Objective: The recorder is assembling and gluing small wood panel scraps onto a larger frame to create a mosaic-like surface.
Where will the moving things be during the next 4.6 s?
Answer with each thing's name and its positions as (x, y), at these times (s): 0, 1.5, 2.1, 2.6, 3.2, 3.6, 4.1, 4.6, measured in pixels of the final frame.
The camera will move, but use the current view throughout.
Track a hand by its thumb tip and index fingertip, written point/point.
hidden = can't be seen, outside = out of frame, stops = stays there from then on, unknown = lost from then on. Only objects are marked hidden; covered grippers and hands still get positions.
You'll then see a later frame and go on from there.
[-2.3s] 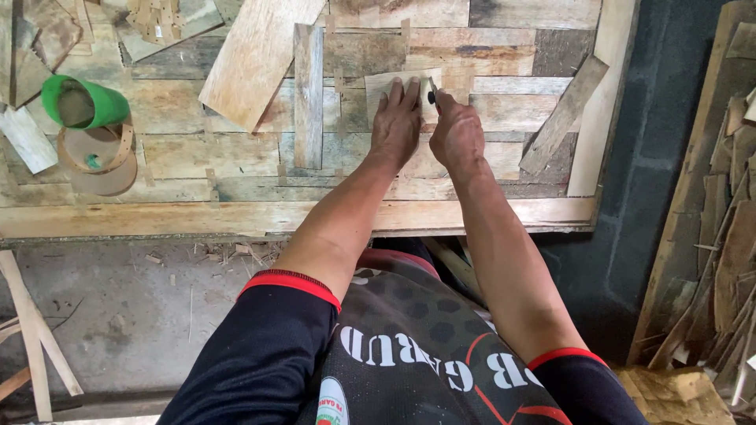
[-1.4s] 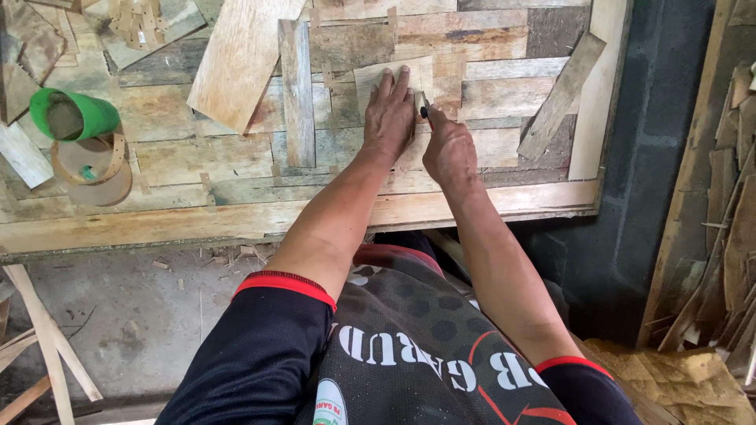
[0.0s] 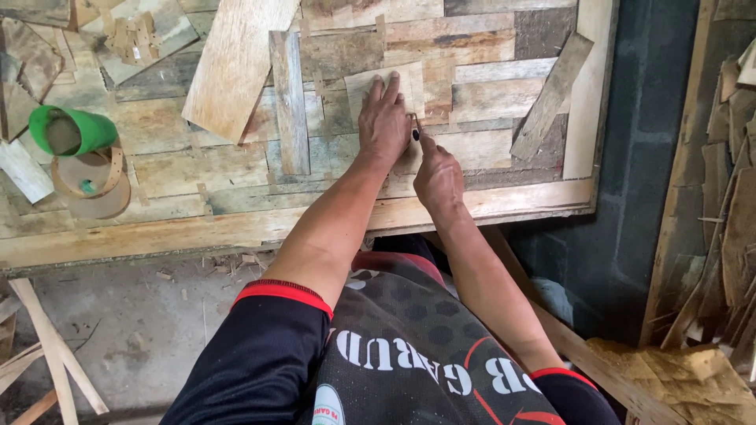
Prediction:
red utility knife: (418, 137) (414, 95) (405, 89) (408, 96) (408, 126) (411, 140) (420, 129) (411, 90)
left hand: (407, 115)/(397, 94) (403, 118)/(399, 94) (402, 115)/(398, 93) (399, 118)/(398, 105) (393, 120)/(392, 104) (401, 116)/(392, 101) stops
right hand: (435, 166)/(426, 136) (423, 114)/(420, 87) (415, 110)/(415, 83) (421, 114)/(415, 100) (426, 146)/(417, 126) (428, 162)/(419, 141) (428, 146)/(426, 120) (422, 109)/(419, 82)

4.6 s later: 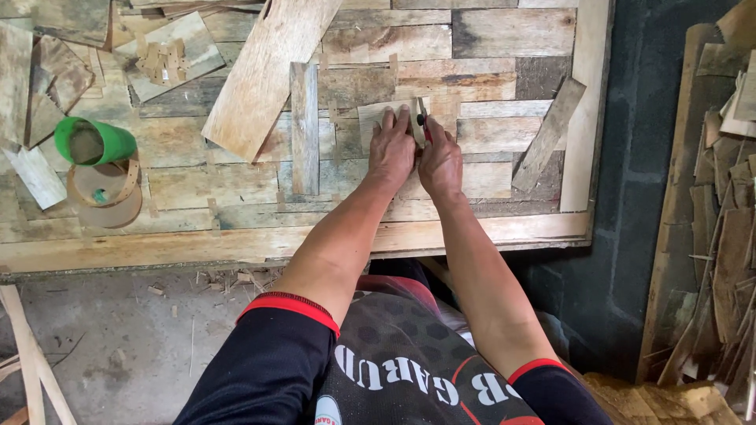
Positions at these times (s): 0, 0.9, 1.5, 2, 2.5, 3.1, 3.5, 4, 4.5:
red utility knife: (424, 124) (423, 134) (426, 158) (429, 169) (444, 201) (444, 225) stops
pale rectangular veneer piece: (393, 124) (396, 129) (396, 125) (396, 128) (398, 124) (407, 140) (399, 149) (377, 173) (353, 178)
small veneer offcut: hidden hidden hidden hidden hidden hidden (436, 132) (422, 158) (400, 170)
left hand: (414, 148)/(410, 133) (411, 148)/(411, 130) (411, 143)/(408, 133) (414, 146)/(408, 129) (404, 150)/(407, 127) (377, 162)/(368, 141) (372, 155)/(371, 151) (347, 177)/(349, 169) (326, 184)/(324, 175)
right hand: (431, 141)/(430, 117) (431, 147)/(426, 134) (441, 182)/(432, 160) (436, 188)/(431, 167) (447, 207)/(448, 198) (443, 145)/(447, 138) (437, 152)/(432, 159) (418, 162)/(414, 156) (393, 173)/(393, 168)

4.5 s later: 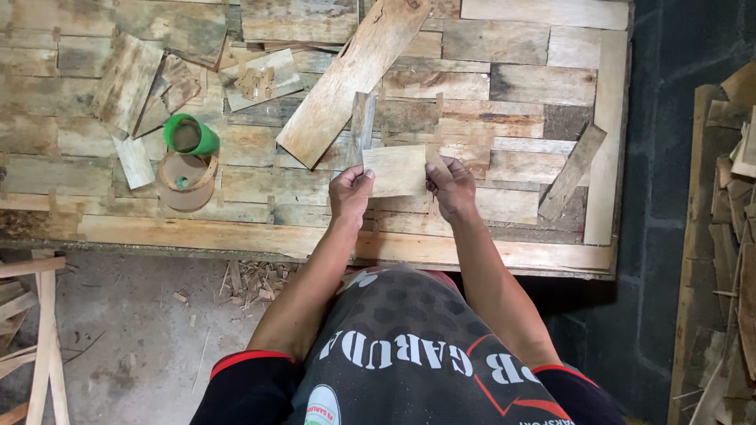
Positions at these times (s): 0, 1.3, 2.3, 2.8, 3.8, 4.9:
red utility knife: (471, 212) (471, 212) (471, 212) (468, 202) (581, 191) (480, 206)
pale rectangular veneer piece: (395, 171) (374, 171) (374, 171) (374, 171) (384, 170) (445, 144)
grey-brown veneer strip: (572, 172) (572, 172) (572, 172) (572, 172) (578, 159) (414, 171)
small veneer offcut: (437, 163) (414, 144) (278, 259) hidden hidden hidden
left hand: (372, 173)/(371, 167) (336, 187)/(326, 174) (259, 253)/(268, 249) (255, 227)/(239, 230) (371, 175)/(358, 167) (419, 149)/(415, 146)
right hand: (431, 164)/(431, 162) (418, 149)/(415, 134) (339, 218)/(336, 199) (462, 217)/(479, 206) (565, 195)/(572, 194) (483, 182)/(487, 169)

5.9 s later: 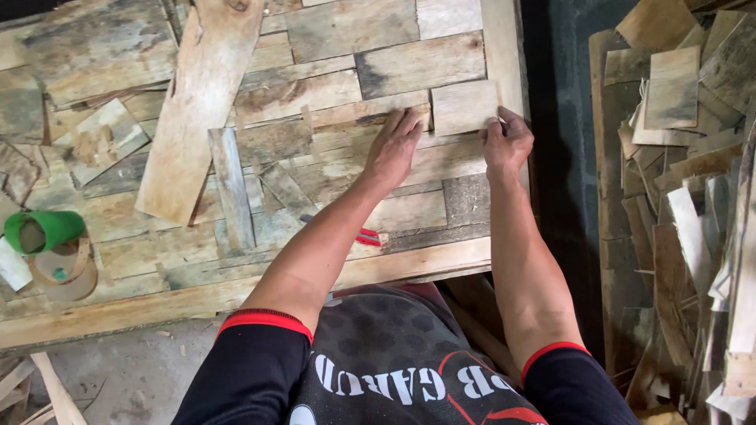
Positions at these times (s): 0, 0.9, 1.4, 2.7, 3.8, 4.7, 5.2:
red utility knife: (364, 236) (364, 236) (364, 236) (293, 235) (443, 216) (411, 136) (411, 134)
pale rectangular veneer piece: (464, 107) (455, 116) (456, 117) (444, 126) (380, 146) (384, 139) (386, 139)
left hand: (407, 146)/(418, 124) (409, 136)/(429, 119) (410, 133)/(431, 122) (419, 136)/(421, 120) (401, 166)/(408, 160) (393, 173)/(404, 151) (396, 171)/(406, 148)
right hand: (492, 119)/(498, 108) (475, 130)/(489, 116) (472, 141)/(487, 115) (330, 250)/(328, 230) (439, 233)/(447, 222) (422, 179)/(422, 134) (419, 176)/(420, 133)

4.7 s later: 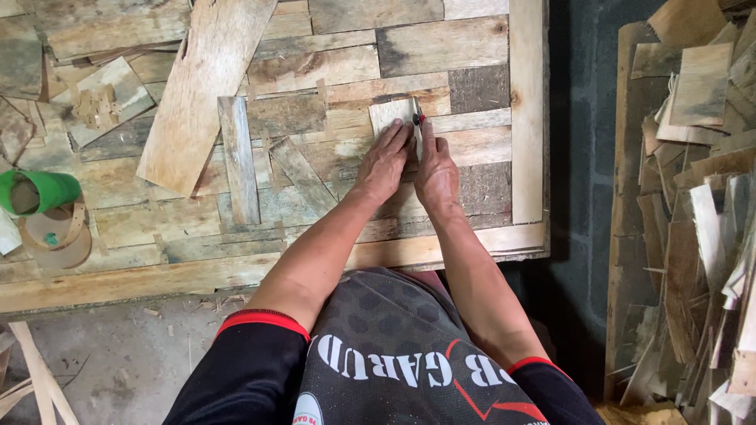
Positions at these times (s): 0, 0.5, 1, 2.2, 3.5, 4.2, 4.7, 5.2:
red utility knife: (421, 122) (421, 120) (420, 127) (426, 161) (422, 213) stops
pale rectangular veneer piece: (393, 123) (395, 124) (394, 124) (395, 124) (397, 136) (360, 96) (431, 115) (476, 98)
left hand: (399, 159)/(412, 137) (403, 157)/(414, 134) (408, 157)/(413, 135) (411, 155)/(413, 135) (385, 116)/(387, 104) (329, 110)/(328, 98) (397, 121)/(398, 112) (421, 126)/(434, 106)
right hand: (428, 167)/(432, 121) (425, 164)/(430, 119) (429, 169)/(430, 125) (443, 208)/(438, 160) (442, 182)/(441, 180) (403, 152)/(409, 148) (450, 134)/(469, 111) (494, 117)/(513, 97)

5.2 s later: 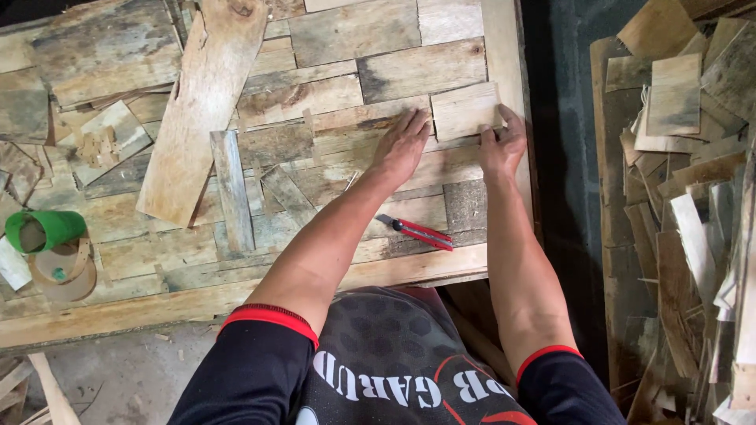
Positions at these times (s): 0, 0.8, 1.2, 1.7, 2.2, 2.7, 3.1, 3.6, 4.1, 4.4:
red utility knife: (417, 231) (417, 231) (417, 231) (417, 231) (417, 231) (417, 231) (399, 228) (471, 174) (481, 128) (482, 124)
left hand: (413, 142)/(425, 122) (414, 139)/(428, 122) (406, 137)/(429, 122) (415, 135)/(430, 120) (416, 139)/(426, 128) (415, 137)/(427, 128) (411, 135)/(427, 126) (426, 130)/(425, 108) (428, 126)/(431, 101) (427, 125)/(428, 101)
right hand: (485, 128)/(503, 107) (477, 131)/(481, 117) (474, 136)/(489, 112) (470, 139)/(487, 111) (470, 142)/(483, 84) (460, 152)/(476, 130) (402, 241)/(406, 222) (471, 188)/(484, 181) (482, 136)/(465, 127) (478, 130)/(466, 124)

